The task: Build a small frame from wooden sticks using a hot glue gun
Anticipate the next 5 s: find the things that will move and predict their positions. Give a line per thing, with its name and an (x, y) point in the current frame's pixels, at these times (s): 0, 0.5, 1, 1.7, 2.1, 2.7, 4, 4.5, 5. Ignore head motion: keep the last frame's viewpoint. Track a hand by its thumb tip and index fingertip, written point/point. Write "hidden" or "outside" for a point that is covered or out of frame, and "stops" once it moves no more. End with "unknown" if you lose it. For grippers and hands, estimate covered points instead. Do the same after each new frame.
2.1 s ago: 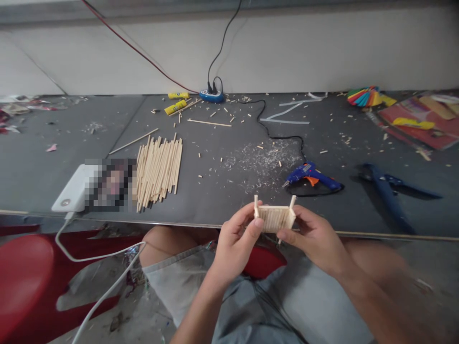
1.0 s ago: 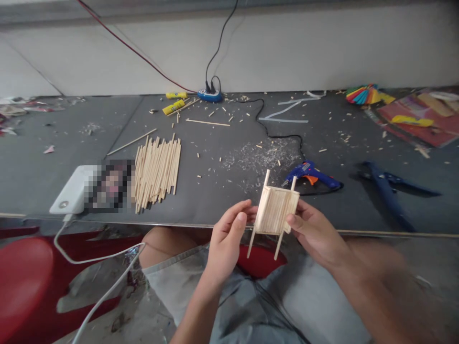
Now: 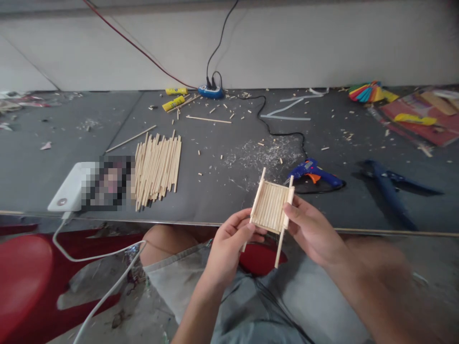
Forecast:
small wooden stick frame: (271, 207) (246, 190) (241, 188) stops
left hand: (255, 223)/(257, 213) (240, 205)/(242, 206) (226, 186)/(220, 201) (212, 154)/(214, 157) (202, 155)/(208, 153) (218, 158)/(224, 157) (214, 136)/(218, 135) stops
right hand: (283, 203)/(276, 197) (285, 208)/(281, 209) (310, 214)/(306, 217) (276, 164)/(275, 159) (277, 165)/(276, 161) (260, 146)/(256, 147) (259, 127)/(260, 133) (262, 138)/(266, 136) (250, 139)/(251, 136)

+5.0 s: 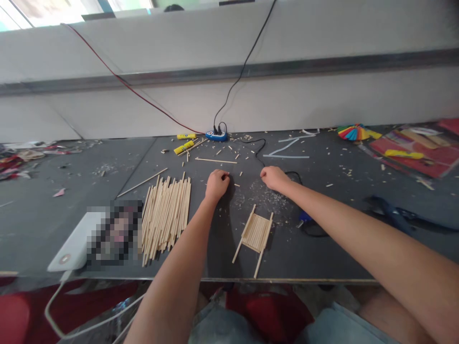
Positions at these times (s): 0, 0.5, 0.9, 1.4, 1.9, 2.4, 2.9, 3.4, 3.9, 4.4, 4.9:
long wooden stick: hidden hidden hidden hidden hidden hidden hidden (202, 209) (211, 204) (292, 239) (344, 321)
left hand: (226, 177)/(230, 175) (226, 176)/(229, 175) (224, 176)/(221, 176) (219, 198)/(214, 193) (216, 220)/(211, 213) (209, 232)/(210, 226) (202, 236)/(203, 226) (202, 235)/(204, 224) (212, 221)/(205, 214) (298, 294)/(296, 273) outside
right hand: (259, 178)/(260, 174) (246, 177)/(245, 177) (293, 163)/(290, 164) (380, 221)/(371, 213) (368, 244)/(357, 240) (368, 242)/(357, 237) (374, 243)/(361, 237) (376, 244)/(364, 238) (376, 248)/(364, 244) (353, 274)/(334, 259) outside/(346, 326)

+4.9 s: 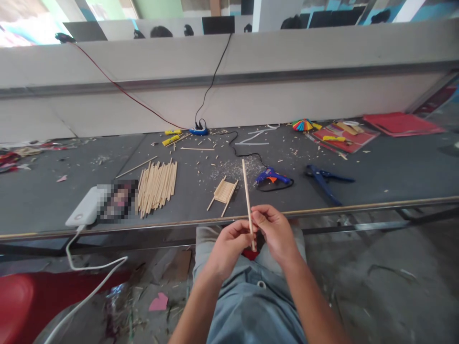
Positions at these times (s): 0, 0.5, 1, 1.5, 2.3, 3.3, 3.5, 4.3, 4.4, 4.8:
long wooden stick: (248, 204) (248, 205) (250, 203) (231, 194) (224, 202) (245, 201) (252, 203) (274, 215) stops
left hand: (257, 238)/(257, 231) (254, 238)/(257, 232) (254, 239)/(258, 237) (246, 227)/(252, 231) (237, 222)/(240, 228) (247, 231)/(250, 236) (251, 235)/(253, 241) (238, 224)/(243, 224) (237, 224)/(241, 222) (233, 222)/(236, 221)
right hand: (254, 214)/(252, 211) (255, 218)/(251, 215) (252, 222)/(250, 219) (259, 218)/(247, 216) (245, 237)/(234, 218) (246, 228)/(239, 222) (245, 231)/(244, 228) (257, 221)/(257, 217) (256, 221)/(256, 216) (261, 221)/(259, 215)

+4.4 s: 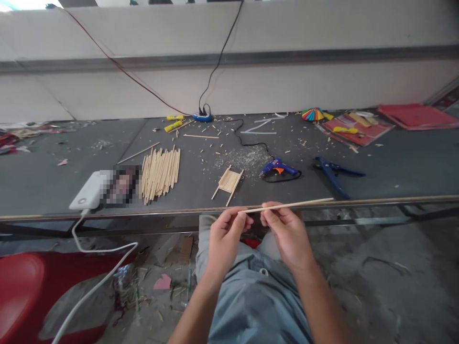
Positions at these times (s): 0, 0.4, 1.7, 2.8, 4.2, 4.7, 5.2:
long wooden stick: (285, 205) (283, 206) (286, 215) (274, 225) (276, 225) stops
left hand: (245, 213)/(248, 212) (241, 211)/(244, 210) (239, 213)/(244, 217) (246, 217)/(248, 211) (261, 235)/(271, 221) (261, 237)/(267, 236) (261, 236)/(268, 238)
right hand: (265, 211)/(264, 206) (270, 211)/(268, 205) (280, 204)/(265, 206) (272, 214)/(249, 208) (260, 221)/(246, 215) (262, 239)/(250, 223) (263, 239)/(249, 221)

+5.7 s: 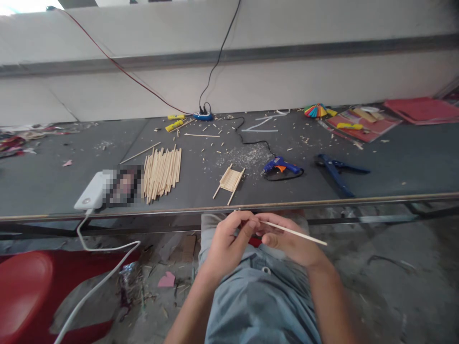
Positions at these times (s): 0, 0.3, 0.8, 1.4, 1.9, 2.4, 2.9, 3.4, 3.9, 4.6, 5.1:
small wooden stick frame: (231, 181) (231, 181) (231, 181) (231, 181) (231, 181) (231, 181) (231, 181) (231, 181) (231, 181) (230, 180) (212, 171)
long wooden stick: (281, 227) (281, 229) (284, 225) (293, 219) (290, 212) (292, 208) (286, 197) (290, 206) (295, 210) (326, 222) (306, 191)
left hand: (253, 223)/(257, 226) (237, 215)/(240, 216) (228, 208)/(231, 208) (243, 211)/(244, 213) (247, 208)/(248, 211) (255, 208)/(260, 208) (248, 221)/(255, 223) (246, 217)/(251, 216) (241, 224)/(252, 220) (232, 193)/(220, 176) (215, 179)/(201, 166)
right hand: (261, 239)/(252, 220) (261, 234)/(252, 221) (266, 227)/(256, 218) (278, 218)/(269, 211) (276, 211)/(267, 205) (279, 204)/(270, 204) (276, 194)/(268, 195) (280, 203)/(271, 201) (284, 205)/(275, 203) (319, 215)/(302, 224) unknown

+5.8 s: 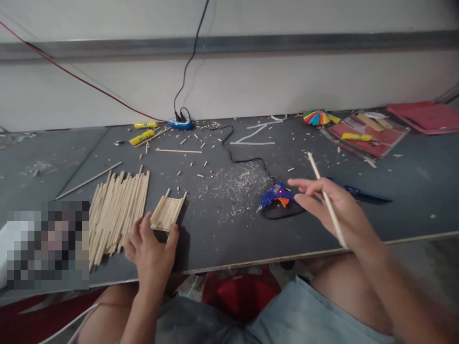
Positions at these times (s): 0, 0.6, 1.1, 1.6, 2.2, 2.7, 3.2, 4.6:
small wooden stick frame: (167, 214) (165, 214) (164, 216) (160, 219) stops
long wooden stick: (326, 199) (301, 176) (292, 160) (294, 178) (276, 249) (241, 228) (231, 247) (201, 292)
blue hot glue gun: (280, 195) (275, 171) (269, 157) stops
left hand: (174, 225)/(147, 214) (170, 226)/(153, 217) (168, 229)/(157, 219) (156, 236)/(151, 227) (231, 254)/(234, 241) (209, 232)/(213, 228) (200, 233)/(203, 230) (200, 239)/(207, 234)
right hand: (299, 197)/(308, 203) (284, 181)/(295, 180) (276, 164)/(283, 162) (280, 177)/(281, 179) (279, 234)/(270, 250) (290, 219)/(284, 221) (346, 178)/(350, 173) unknown

